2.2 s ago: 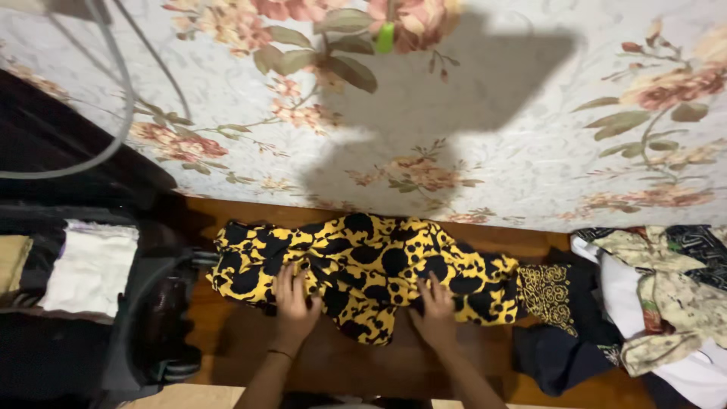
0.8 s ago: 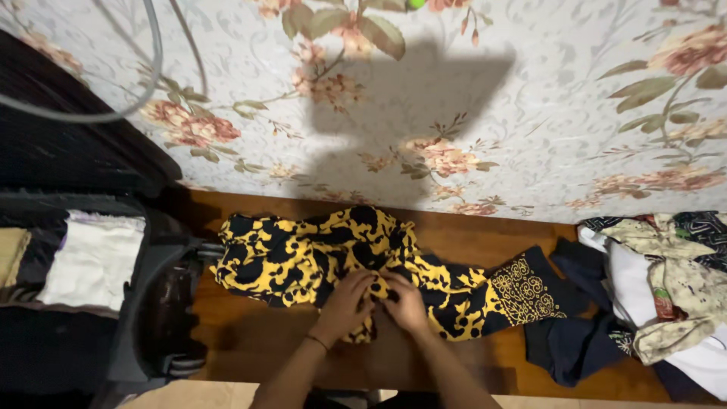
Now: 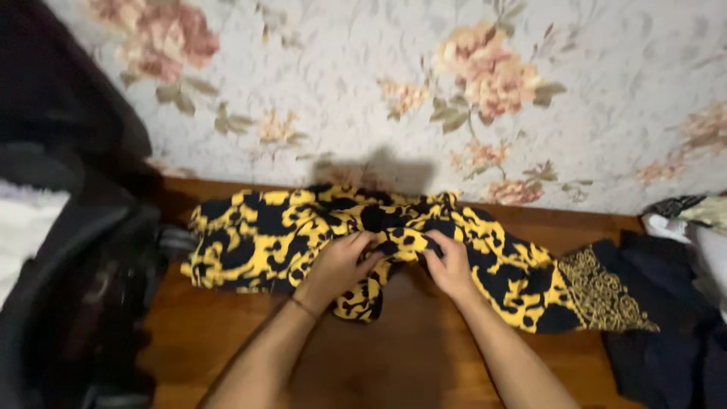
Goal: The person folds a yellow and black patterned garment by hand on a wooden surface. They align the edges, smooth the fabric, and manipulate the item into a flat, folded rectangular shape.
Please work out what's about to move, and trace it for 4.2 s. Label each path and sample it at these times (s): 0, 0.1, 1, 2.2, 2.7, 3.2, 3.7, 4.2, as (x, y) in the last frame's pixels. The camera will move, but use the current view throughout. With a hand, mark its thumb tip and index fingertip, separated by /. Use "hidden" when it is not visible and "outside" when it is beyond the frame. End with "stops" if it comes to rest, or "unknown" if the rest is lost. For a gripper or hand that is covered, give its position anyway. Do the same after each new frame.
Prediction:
yellow and black patterned garment: (381, 236) (383, 231) (386, 224) (355, 236) (344, 243) (329, 234) stops
left hand: (380, 256)/(372, 240) (380, 249)/(374, 245) (392, 255)/(388, 235) (396, 266)/(398, 251) (325, 206)/(320, 197) (389, 252)/(391, 244) (395, 260)/(380, 253) (397, 248)/(391, 249)
right hand: (426, 248)/(424, 240) (424, 249)/(423, 239) (405, 253)/(407, 253) (408, 261)/(417, 254) (450, 235)/(457, 229) (413, 259)/(417, 251) (425, 247)/(432, 253) (468, 228)/(462, 233)

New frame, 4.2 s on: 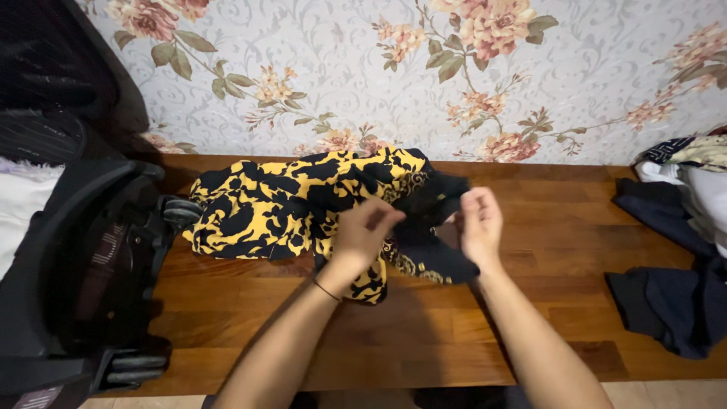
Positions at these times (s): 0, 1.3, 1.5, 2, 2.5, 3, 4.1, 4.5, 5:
yellow and black patterned garment: (329, 204) (361, 199) (369, 201) (377, 206) (407, 204) (433, 200) (411, 216) (464, 212) (464, 208)
left hand: (399, 213)/(393, 216) (393, 227)/(388, 214) (368, 213)/(359, 191) (356, 210)/(343, 185) (330, 199)/(330, 180) (373, 213)/(373, 176) (361, 207)/(359, 187) (423, 248)/(401, 199) (358, 185)/(359, 183)
right hand: (468, 194)/(463, 200) (421, 231)/(415, 215) (535, 187)/(540, 174) (436, 214)/(442, 194) (556, 179)/(558, 173) (450, 213)/(439, 195) (439, 241)/(435, 209) (491, 202)/(475, 180) (556, 188)/(521, 165)

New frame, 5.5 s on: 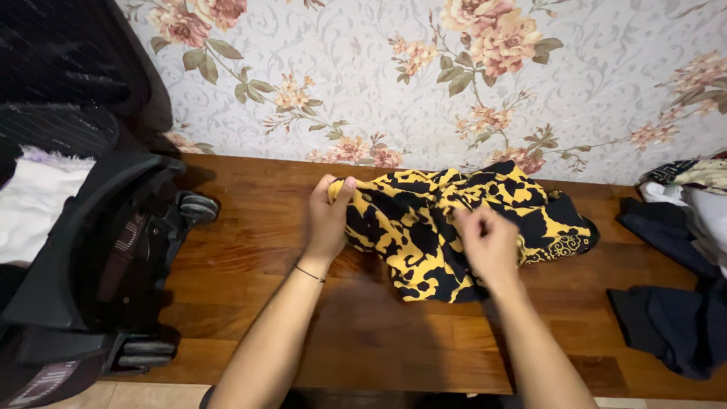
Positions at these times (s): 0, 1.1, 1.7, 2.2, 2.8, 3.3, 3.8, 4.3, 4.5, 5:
yellow and black patterned garment: (449, 222) (461, 210) (465, 203) (423, 198) (426, 213) (424, 190) (389, 223) (426, 226) (457, 242) (449, 207)
left hand: (352, 182)/(350, 194) (393, 221)/(396, 210) (381, 200)/(378, 200) (270, 173)/(281, 172) (387, 201)/(383, 194) (391, 219)/(371, 172) (409, 228)/(407, 201) (425, 269)/(419, 210) (420, 290)/(418, 255) (382, 209)/(366, 187)
right hand: (459, 212)/(464, 229) (401, 266)/(415, 244) (464, 212)/(459, 213) (442, 221)/(440, 217) (448, 229)/(453, 216) (493, 199)/(498, 183) (435, 238)/(419, 248) (539, 198)/(525, 193) (555, 196)/(564, 193) (489, 202)/(492, 190)

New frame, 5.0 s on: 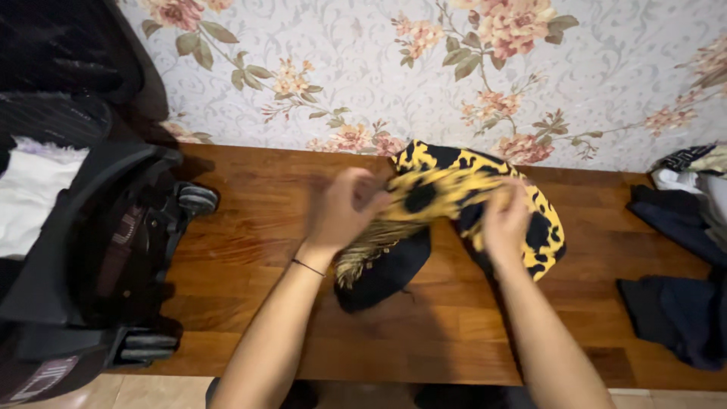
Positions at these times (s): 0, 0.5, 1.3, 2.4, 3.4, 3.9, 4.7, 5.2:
yellow and black patterned garment: (454, 199) (480, 224) (482, 210) (481, 216) (476, 216) (453, 212) (522, 219) (367, 257)
left hand: (386, 201)/(369, 179) (417, 271)/(420, 259) (388, 191)/(394, 199) (343, 162)/(350, 171) (353, 191)/(360, 177) (266, 163)/(261, 153) (400, 228)/(406, 227) (378, 369)/(379, 354)
right hand: (496, 194)/(499, 182) (484, 198)/(489, 188) (483, 205)/(472, 213) (490, 202)/(480, 195) (505, 201)/(512, 225) (508, 191)/(500, 196) (688, 184)/(665, 150) (404, 193)/(404, 179)

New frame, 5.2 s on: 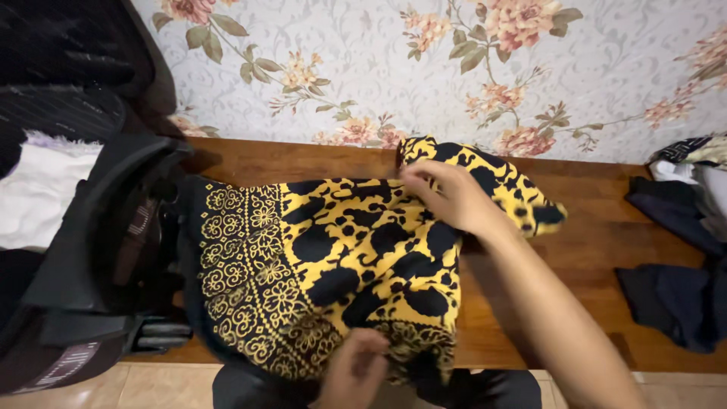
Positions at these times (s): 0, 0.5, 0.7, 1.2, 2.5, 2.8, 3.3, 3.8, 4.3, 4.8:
yellow and black patterned garment: (369, 250) (491, 209) (516, 204) (509, 196) (460, 191) (496, 197) (493, 202) (498, 206) (512, 203) (497, 202)
left hand: (382, 359)/(383, 344) (301, 191)/(302, 175) (354, 164)/(345, 144) (331, 161)/(334, 161) (247, 157)/(229, 151) (336, 179)/(338, 166) (390, 216)/(385, 201) (393, 215)/(396, 202) (369, 210)/(371, 195) (305, 170)/(305, 163)
right hand: (404, 187)/(403, 174) (566, 176)/(575, 165) (412, 230)/(424, 204) (461, 184)/(464, 178) (686, 213)/(720, 199) (416, 245)/(430, 205) (395, 243)/(405, 226) (455, 204)/(450, 196) (496, 180)/(488, 181) (531, 183)/(520, 177)

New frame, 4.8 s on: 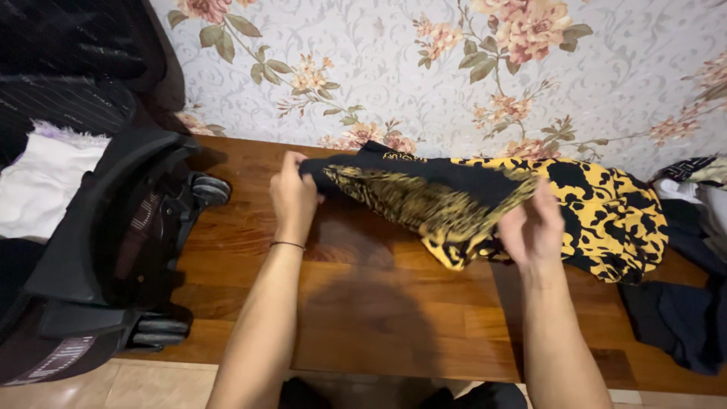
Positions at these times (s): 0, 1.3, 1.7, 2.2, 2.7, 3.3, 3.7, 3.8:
yellow and black patterned garment: (500, 207) (480, 205) (479, 207) (470, 218) (482, 215) (489, 231) stops
left hand: (304, 168)/(305, 160) (421, 226)/(423, 209) (350, 173)/(353, 170) (384, 269)/(392, 259) (407, 208)/(406, 202) (367, 191)/(353, 163) (384, 208)/(383, 180) (384, 214)/(393, 194)
right hand: (535, 189)/(524, 181) (428, 239)/(431, 229) (499, 191)/(502, 177) (547, 198)/(565, 169) (425, 244)/(427, 229) (435, 221)/(434, 215) (424, 234)/(426, 208) (429, 228)/(429, 205)

